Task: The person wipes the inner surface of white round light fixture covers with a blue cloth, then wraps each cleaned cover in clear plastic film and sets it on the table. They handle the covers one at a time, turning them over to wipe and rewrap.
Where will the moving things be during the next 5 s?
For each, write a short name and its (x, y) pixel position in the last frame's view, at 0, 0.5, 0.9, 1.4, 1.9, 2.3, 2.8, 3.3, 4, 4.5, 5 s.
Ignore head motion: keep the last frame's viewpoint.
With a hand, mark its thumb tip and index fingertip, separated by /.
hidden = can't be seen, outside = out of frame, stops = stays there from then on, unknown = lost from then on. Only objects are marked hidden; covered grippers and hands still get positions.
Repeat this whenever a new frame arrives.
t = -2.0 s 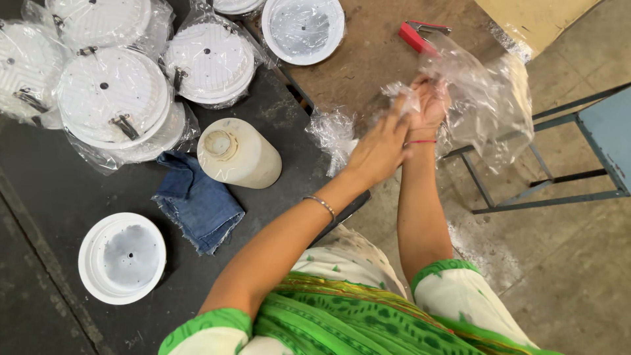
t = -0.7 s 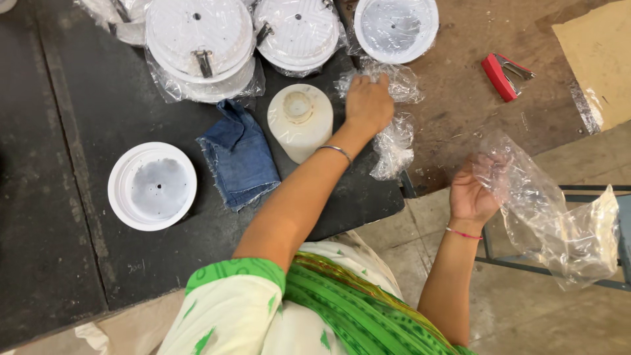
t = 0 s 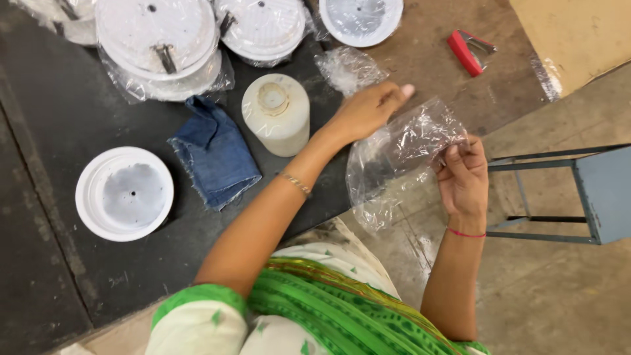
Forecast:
clear plastic bag: (402, 160) (317, 206) (155, 317) outside outside outside (98, 347) (60, 284) (47, 295) (27, 291) (66, 275)
white round light cover: (124, 194) (124, 194) (124, 194) (124, 194) (124, 194) (124, 194) (124, 194) (124, 194) (124, 194) (141, 171) (164, 218)
left hand: (401, 97)/(392, 100) (300, 202)/(283, 189) (64, 337)/(82, 330) outside outside (178, 297)/(179, 274) outside/(41, 347) (44, 329)/(26, 340) (117, 277)/(75, 267) (97, 260)/(71, 246) (134, 238)/(106, 224)
right hand: (453, 149)/(456, 143) (369, 153)/(380, 140) (199, 179)/(208, 173) outside outside outside outside (89, 298)/(30, 256) (142, 257)/(116, 248) (171, 182)/(160, 173) (194, 182)/(182, 186)

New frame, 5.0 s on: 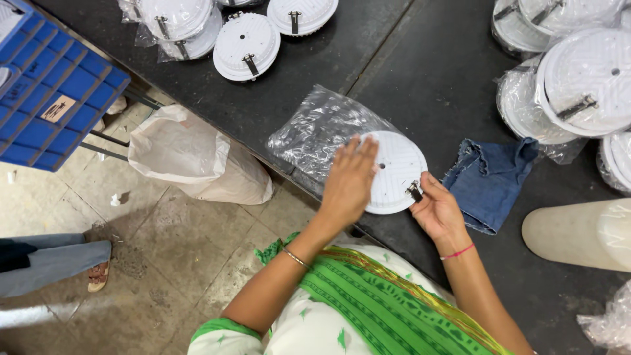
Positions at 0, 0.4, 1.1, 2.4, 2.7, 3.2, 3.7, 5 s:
clear plastic bag: (325, 138) (374, 152) (376, 145) (394, 190) (396, 197) (398, 217) (397, 218) (401, 224)
white round light cover: (388, 172) (377, 157) (375, 141) (393, 210) (394, 217) (400, 236) stops
left hand: (375, 166)/(374, 140) (414, 201)/(422, 176) (382, 203)/(404, 156) (389, 157)/(396, 158) (401, 165)/(404, 165) (407, 184)/(404, 183) (396, 184)/(389, 178) (401, 207)/(421, 179)
right hand: (425, 174)/(413, 166) (421, 162)/(415, 161) (404, 163)/(404, 151) (421, 179)/(408, 171) (415, 194)/(404, 180) (403, 230)/(402, 213) (410, 212)/(407, 204) (411, 212)/(407, 200)

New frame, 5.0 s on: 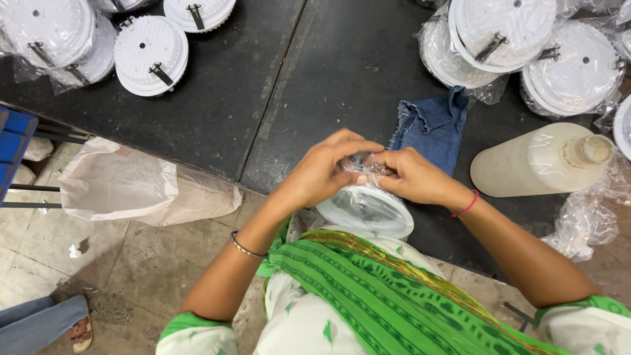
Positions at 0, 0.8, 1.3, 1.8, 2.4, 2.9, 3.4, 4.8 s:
clear plastic bag: (365, 197) (374, 195) (359, 198) (475, 265) outside outside outside hidden
white round light cover: (365, 209) (371, 201) (357, 201) (472, 270) outside outside outside hidden
left hand: (361, 180)/(373, 147) (351, 183)/(362, 168) (355, 172)/(369, 156) (460, 239)/(492, 247) outside outside/(627, 78) (618, 114)/(607, 86) (263, 301)/(260, 272)
right hand: (375, 182)/(368, 171) (376, 174)/(369, 167) (370, 195)/(375, 166) (508, 294)/(476, 271) outside outside outside (274, 254)/(266, 244)

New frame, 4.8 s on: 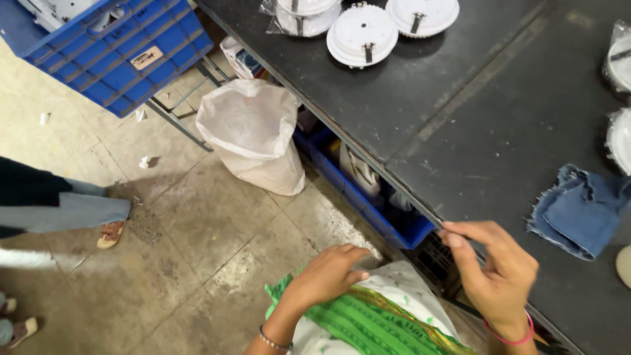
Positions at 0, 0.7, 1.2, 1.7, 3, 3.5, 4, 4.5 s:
white round light cover: (362, 35) (362, 35) (362, 35) (361, 41) (402, 67) stops
blue denim cloth: (579, 212) (579, 212) (579, 212) (579, 212) (571, 203) (542, 227) (554, 217) (540, 234)
left hand: (368, 276)/(369, 251) (338, 171)/(337, 154) (325, 68)/(320, 59) (334, 54)/(332, 56) (372, 44)/(370, 22) (547, 173)/(558, 144) (577, 212)/(592, 193) (566, 214)/(598, 204)
right hand: (454, 233)/(454, 222) (374, 95)/(372, 86) (424, 58)/(421, 55) (392, 47)/(397, 51) (544, 172)/(578, 172) (582, 230)/(576, 226) (584, 239)/(609, 236) (573, 240)/(563, 232)

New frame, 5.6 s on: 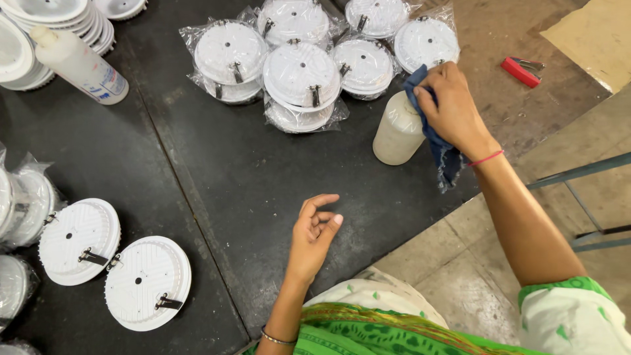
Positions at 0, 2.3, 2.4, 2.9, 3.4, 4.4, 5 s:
white round light cover: (148, 283) (148, 283) (145, 277) (155, 273) (158, 276) (266, 229) (261, 229)
blue denim cloth: (436, 123) (294, 205) (263, 237) (231, 284) (229, 285) (267, 231) (246, 223)
translucent plastic bottle: (401, 128) hidden hidden hidden hidden (413, 118) (413, 118)
left hand: (340, 220)/(337, 200) (132, 315)/(111, 311) (155, 306)/(132, 299) (182, 291)/(169, 288) (189, 316)/(169, 297) (241, 244)/(230, 219) (244, 254)/(230, 217)
right hand: (417, 92)/(423, 84) (287, 172)/(294, 164) (268, 192)/(274, 183) (237, 245)/(243, 235) (231, 254)/(235, 241) (276, 208)/(282, 190) (261, 215)/(245, 199)

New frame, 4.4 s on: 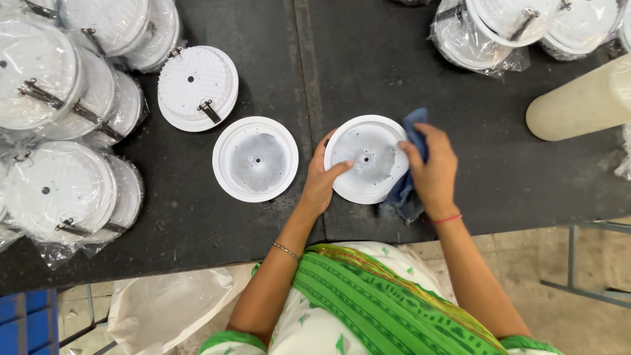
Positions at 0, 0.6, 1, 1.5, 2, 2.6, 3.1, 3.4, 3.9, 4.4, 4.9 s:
white round light cover: (368, 159) (363, 156) (375, 155) (376, 157) (376, 158) (373, 158) (375, 152) (372, 147) (373, 146) (375, 147) (421, 117)
blue denim cloth: (411, 168) (395, 153) (377, 162) (380, 150) (380, 160) (393, 220) (441, 195) (422, 160) (383, 143) (429, 239) (425, 232)
left hand: (347, 164)/(339, 133) (347, 175)/(340, 131) (350, 176)/(343, 134) (352, 176)/(344, 135) (352, 172)/(343, 133) (329, 149)/(344, 133) (340, 156)/(340, 135) (345, 162)/(335, 133) (346, 169)/(333, 136) (345, 167)/(332, 135) (359, 155)/(336, 131)
right hand: (405, 144)/(421, 128) (379, 144)/(373, 120) (358, 168)/(334, 144) (358, 152)/(338, 126) (358, 152)/(338, 127) (377, 223)/(356, 200) (423, 179)/(412, 160) (419, 139)/(414, 121) (358, 144)/(343, 117) (415, 209)/(406, 193) (405, 207)/(395, 191)

